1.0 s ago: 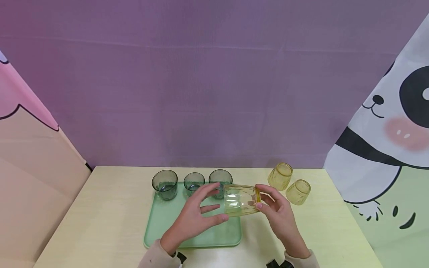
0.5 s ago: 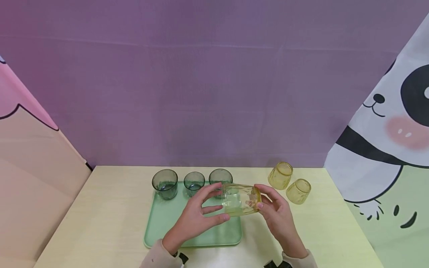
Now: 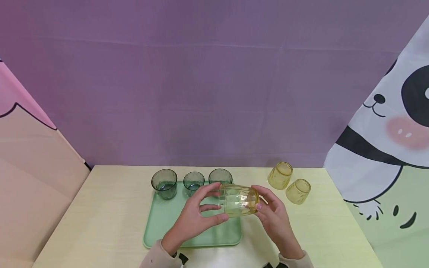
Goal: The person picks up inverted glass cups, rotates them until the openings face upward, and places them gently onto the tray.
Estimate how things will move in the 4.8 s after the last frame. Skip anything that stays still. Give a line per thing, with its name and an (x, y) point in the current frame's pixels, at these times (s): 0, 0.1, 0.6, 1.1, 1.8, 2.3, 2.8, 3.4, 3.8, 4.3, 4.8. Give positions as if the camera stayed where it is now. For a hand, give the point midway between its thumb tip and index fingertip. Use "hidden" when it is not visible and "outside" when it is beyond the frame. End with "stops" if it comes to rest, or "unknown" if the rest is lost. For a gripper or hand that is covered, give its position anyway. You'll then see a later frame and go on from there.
yellow glass cup: (239, 200) (238, 201) (237, 201) (232, 202) (221, 204) (207, 211) (195, 213) (187, 214) (179, 213) (167, 212) (162, 214)
left hand: (218, 197) (217, 197) (217, 197) (213, 198) (208, 199) (203, 205) (195, 206) (187, 206) (178, 206) (167, 204) (162, 205)
right hand: (246, 194) (246, 194) (245, 194) (243, 196) (247, 192) (247, 192) (248, 192) (254, 191) (261, 188) (270, 185) (278, 182)

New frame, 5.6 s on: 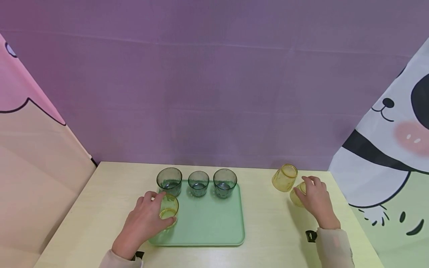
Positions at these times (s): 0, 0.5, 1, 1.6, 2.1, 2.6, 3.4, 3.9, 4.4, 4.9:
yellow glass cup: (300, 194) (300, 194) (299, 194) (298, 195) (287, 195) (277, 196) (264, 201) (255, 205) (244, 205) (238, 207)
left hand: (166, 204) (168, 200) (168, 198) (174, 196) (181, 195) (184, 194) (192, 194) (201, 196) (210, 201) (216, 202)
right hand: (292, 182) (293, 184) (292, 184) (291, 184) (283, 184) (276, 187) (265, 192) (256, 195) (246, 195) (241, 196)

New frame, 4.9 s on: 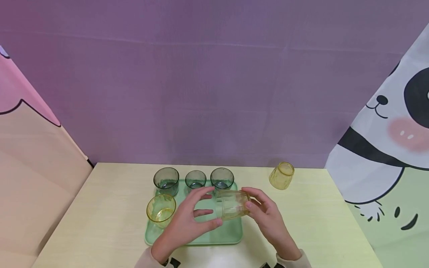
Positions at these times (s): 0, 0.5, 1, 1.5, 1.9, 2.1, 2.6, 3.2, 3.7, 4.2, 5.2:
yellow glass cup: (233, 205) (230, 204) (226, 205) (214, 204) (204, 204) (202, 204) (197, 204) stops
left hand: (213, 201) (214, 202) (212, 203) (206, 201) (201, 199) (200, 199) (196, 197) (195, 198) stops
right hand: (237, 194) (234, 195) (233, 196) (237, 195) (240, 193) (243, 191) (252, 184) (263, 176) (271, 170) (274, 166) (275, 166)

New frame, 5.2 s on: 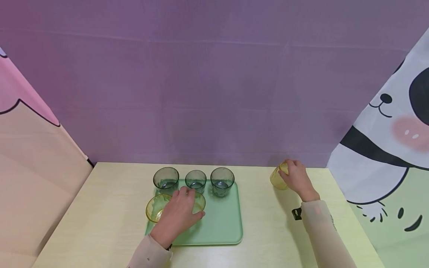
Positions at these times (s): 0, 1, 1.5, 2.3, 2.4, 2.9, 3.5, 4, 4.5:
yellow glass cup: (281, 176) (277, 180) (268, 187) (251, 196) (250, 197) (243, 202) (239, 203) (232, 202) (226, 202)
left hand: (194, 200) (199, 195) (203, 194) (209, 195) (210, 195) (215, 200) stops
right hand: (276, 165) (273, 171) (269, 178) (259, 189) (258, 189) (251, 194) (247, 195) (243, 194) (248, 191)

